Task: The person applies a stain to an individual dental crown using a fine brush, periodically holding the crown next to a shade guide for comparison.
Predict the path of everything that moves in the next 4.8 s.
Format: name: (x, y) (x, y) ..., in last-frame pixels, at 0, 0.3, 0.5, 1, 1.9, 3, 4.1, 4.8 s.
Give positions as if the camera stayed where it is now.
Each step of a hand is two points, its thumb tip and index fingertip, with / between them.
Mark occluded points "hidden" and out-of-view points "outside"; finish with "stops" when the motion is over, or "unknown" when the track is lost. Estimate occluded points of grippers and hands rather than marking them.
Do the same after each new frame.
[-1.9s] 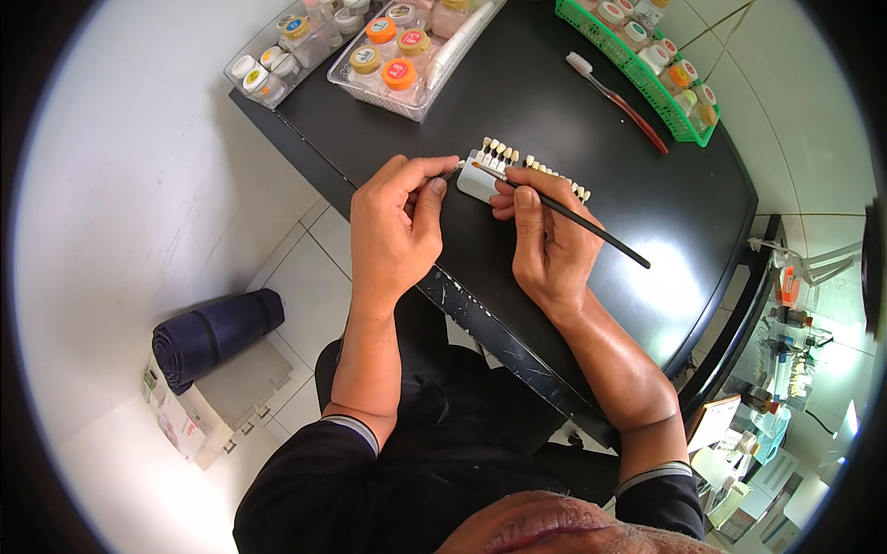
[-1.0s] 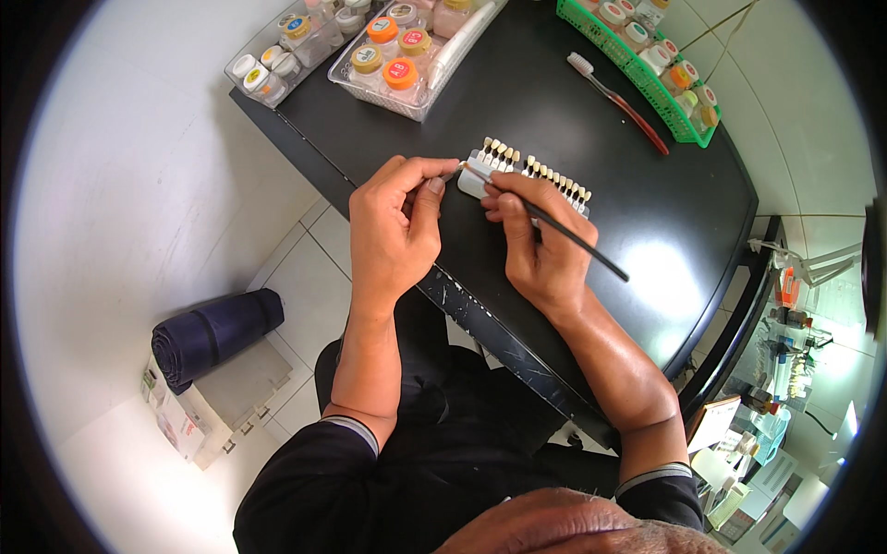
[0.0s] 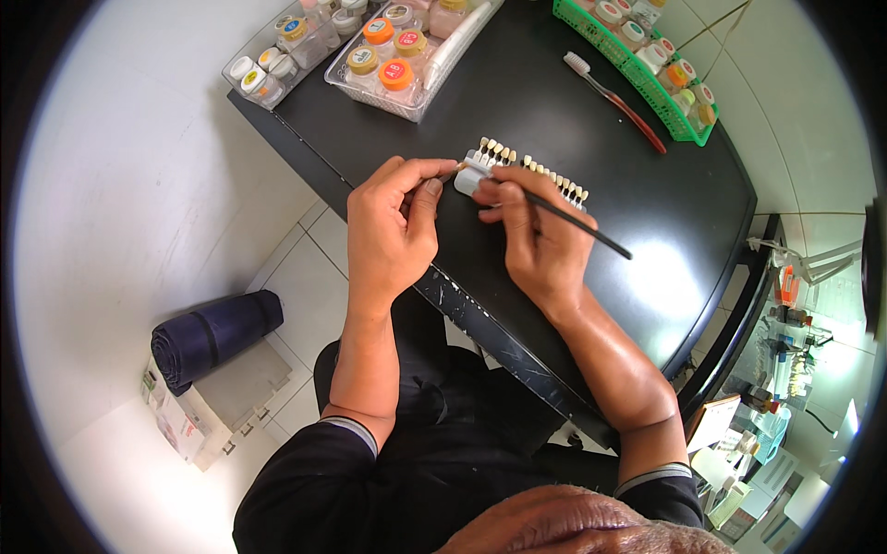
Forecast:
fine black-handled brush: (549, 206) (548, 210) (547, 203) (546, 214) (556, 215) (558, 217) (546, 226) (513, 234)
left hand: (434, 181)/(452, 164) (433, 181)/(453, 164) (436, 179)/(452, 163) (434, 171)/(430, 172) (444, 182)/(438, 184) (446, 182)/(442, 181) (439, 171)/(432, 164) (429, 176)/(408, 165)
right hand: (506, 181)/(498, 169) (503, 185)/(496, 171) (502, 183)/(496, 169) (514, 182)/(508, 162) (502, 189)/(500, 181) (505, 187)/(504, 181) (508, 204)/(499, 190) (473, 214)/(475, 195)

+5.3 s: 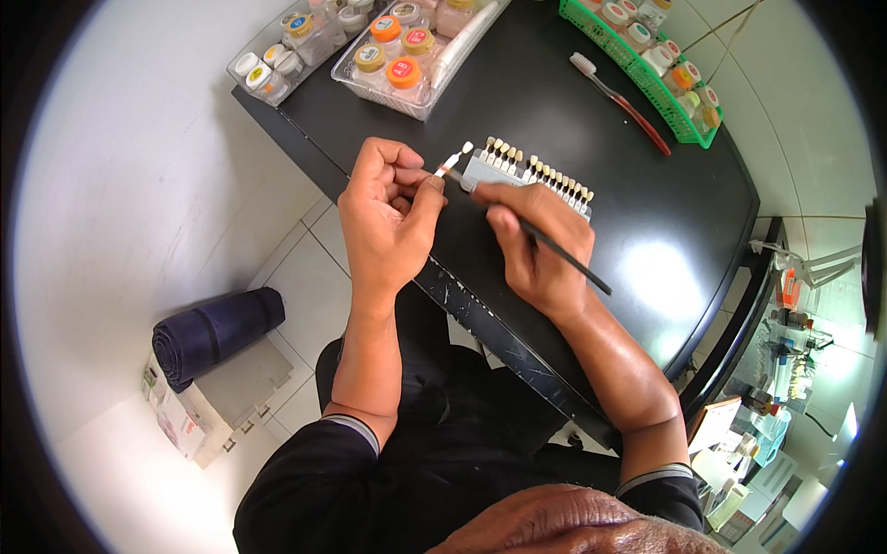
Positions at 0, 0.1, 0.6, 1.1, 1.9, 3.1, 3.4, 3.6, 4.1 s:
fine black-handled brush: (531, 229) (550, 216) (545, 221) (587, 207) (580, 197) (620, 140) (610, 139) (636, 149) (553, 200)
tooth shade tab on metal stem: (452, 162) (453, 162) (455, 160) (463, 167) (468, 168) (511, 229) (510, 226) (508, 216) (498, 196)
left hand: (435, 175)/(416, 162) (435, 176)/(417, 162) (438, 175)/(429, 159) (441, 179)/(442, 178) (445, 182)/(442, 183) (480, 226)/(471, 227) (475, 226)/(469, 226) (476, 221)/(466, 218) (476, 217)/(460, 206)
right hand: (498, 197)/(497, 182) (499, 198)/(499, 184) (512, 190)/(508, 181) (542, 177)/(535, 183) (537, 171)/(532, 174) (575, 129)/(575, 148) (571, 133)/(567, 149) (607, 128)/(586, 132) (514, 205)/(512, 185)

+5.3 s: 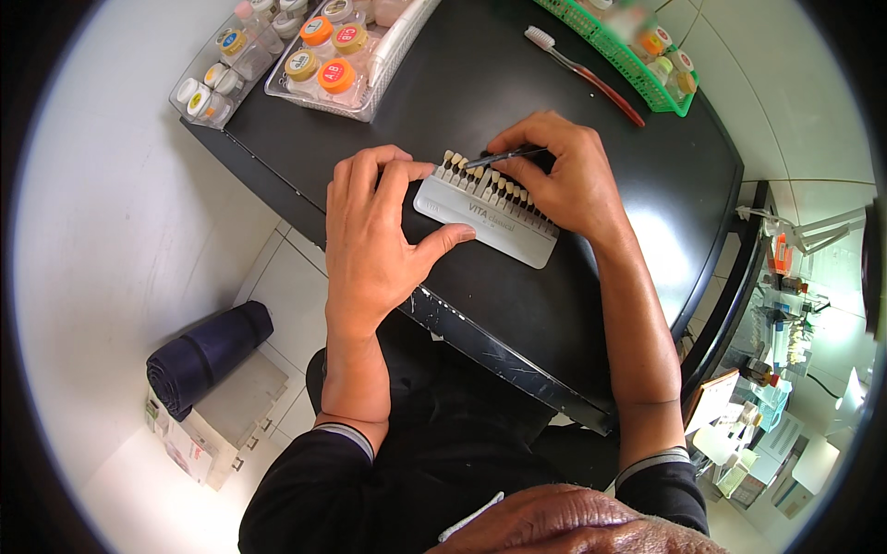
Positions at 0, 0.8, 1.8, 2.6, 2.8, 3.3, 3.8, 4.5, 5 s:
fine black-handled brush: (521, 152) (516, 143) (514, 155) (521, 154) (515, 148) (510, 145) (515, 125) (491, 144) (564, 234)
gray VITA shade guide: (488, 211) (488, 210) (487, 210) (495, 199) (493, 199) (494, 200) (493, 199) (488, 156) (488, 156)
tooth shade tab on metal stem: hidden (483, 185) (487, 186) (493, 178) (491, 178) (492, 177) (495, 163) (441, 163) (397, 157)
left hand: (460, 230)/(424, 169) (459, 235)/(425, 172) (460, 233)/(423, 167) (459, 231)/(424, 170) (459, 230)/(423, 171) (460, 230)/(424, 172) (456, 229)/(422, 171) (443, 191)/(436, 166) (383, 161)/(381, 155)
right hand: (502, 161)/(497, 144) (495, 159)/(503, 152) (499, 173)/(502, 166) (494, 161)/(501, 157) (492, 158)/(499, 156) (495, 156)/(502, 156) (503, 132)/(508, 137) (459, 150)/(452, 140) (563, 179)/(482, 197)

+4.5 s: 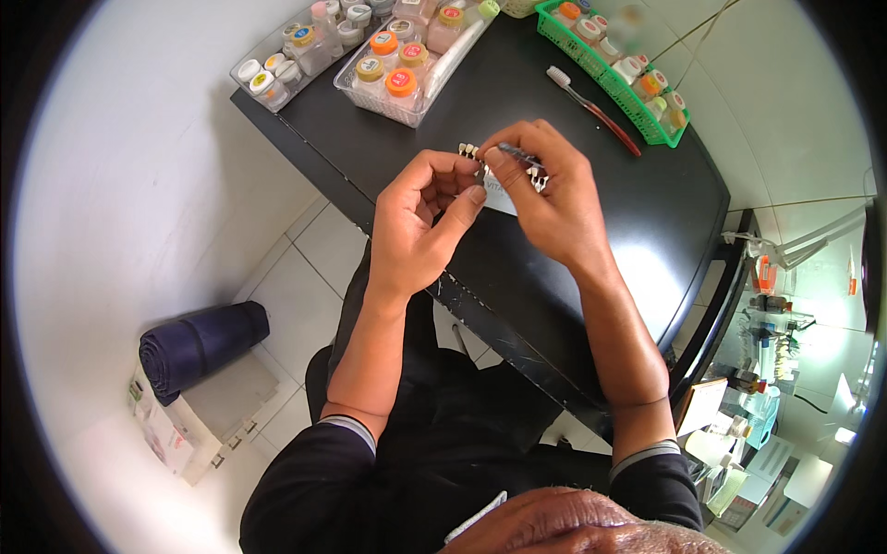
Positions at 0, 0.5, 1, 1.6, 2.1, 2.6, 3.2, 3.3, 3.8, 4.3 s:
fine black-handled brush: (521, 155) (575, 231) (549, 202) (586, 183) (564, 193) (568, 194) (561, 194) (567, 190) (564, 198) (558, 207)
tooth shade tab on metal stem: (480, 166) (439, 159) (432, 156) (453, 171) (459, 180) stops
left hand: (478, 189)/(474, 168) (427, 161)/(426, 156) (423, 161)/(419, 160) (441, 180)/(437, 179) (446, 188)/(443, 188) stops
right hand: (495, 157)/(489, 149) (577, 184)/(508, 199) (517, 171)/(499, 170) (547, 175)/(532, 171) (525, 180)/(511, 173) (522, 178)/(508, 177) (525, 174)/(510, 176) (524, 174)/(509, 176) (519, 180)/(507, 178) (517, 184)/(504, 182)

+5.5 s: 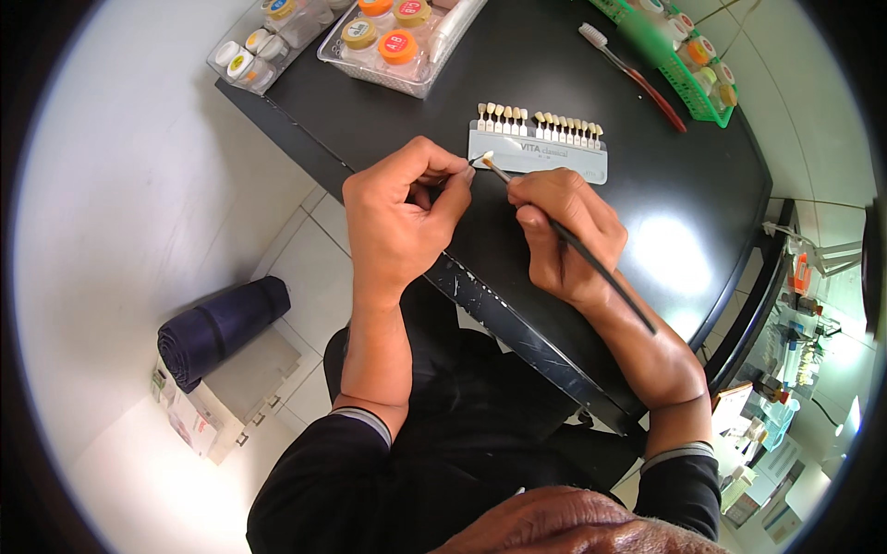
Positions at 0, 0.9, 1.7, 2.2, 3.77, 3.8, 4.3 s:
fine black-handled brush: (572, 241) (597, 220) (588, 189) (604, 192) (561, 207) (566, 201) (590, 196)
tooth shade tab on metal stem: (477, 159) (475, 157) (476, 166) (477, 169) (466, 146) stops
left hand: (465, 170)/(458, 172) (459, 150)/(453, 153) (461, 153)/(457, 162) (462, 155)/(458, 163) (450, 161)/(449, 152) (451, 161)/(450, 152) (446, 147)/(446, 146)
right hand: (515, 200)/(519, 185) (531, 184)/(533, 177) (532, 168)/(526, 163) (541, 164)/(534, 163) (507, 186)/(504, 165) (509, 183)/(507, 161) (530, 173)/(526, 158)

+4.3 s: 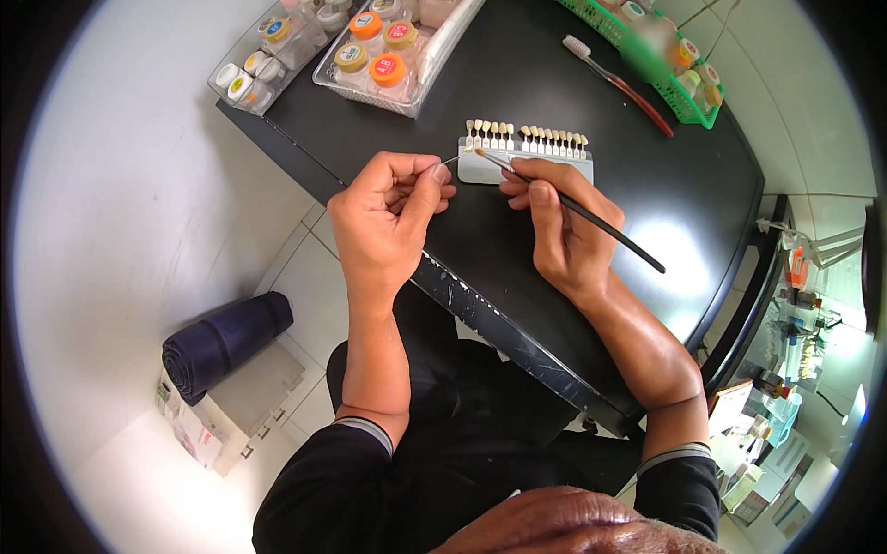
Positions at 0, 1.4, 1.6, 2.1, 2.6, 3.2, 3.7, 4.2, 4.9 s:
fine black-handled brush: (572, 205) (562, 207) (553, 217) (558, 208) (560, 208) (556, 208) (610, 189) (576, 144) (630, 123)
tooth shade tab on metal stem: (453, 159) (447, 163) (448, 163) (450, 163) (449, 165) (448, 163) (452, 162) (501, 182) (585, 130)
left hand: (433, 165)/(434, 163) (434, 165)/(432, 170) (435, 164)/(432, 171) (435, 166)/(433, 172) (435, 165)/(433, 171) (435, 165)/(431, 171) (431, 165)/(427, 169) (482, 194)/(469, 193) (473, 181)/(465, 144)
right hand: (514, 186)/(509, 172) (504, 189)/(499, 172) (507, 186)/(507, 168) (502, 190)/(506, 166) (501, 191)/(502, 169) (509, 181)/(505, 167) (574, 158)/(551, 148) (528, 167)/(518, 160) (585, 130)/(585, 122)

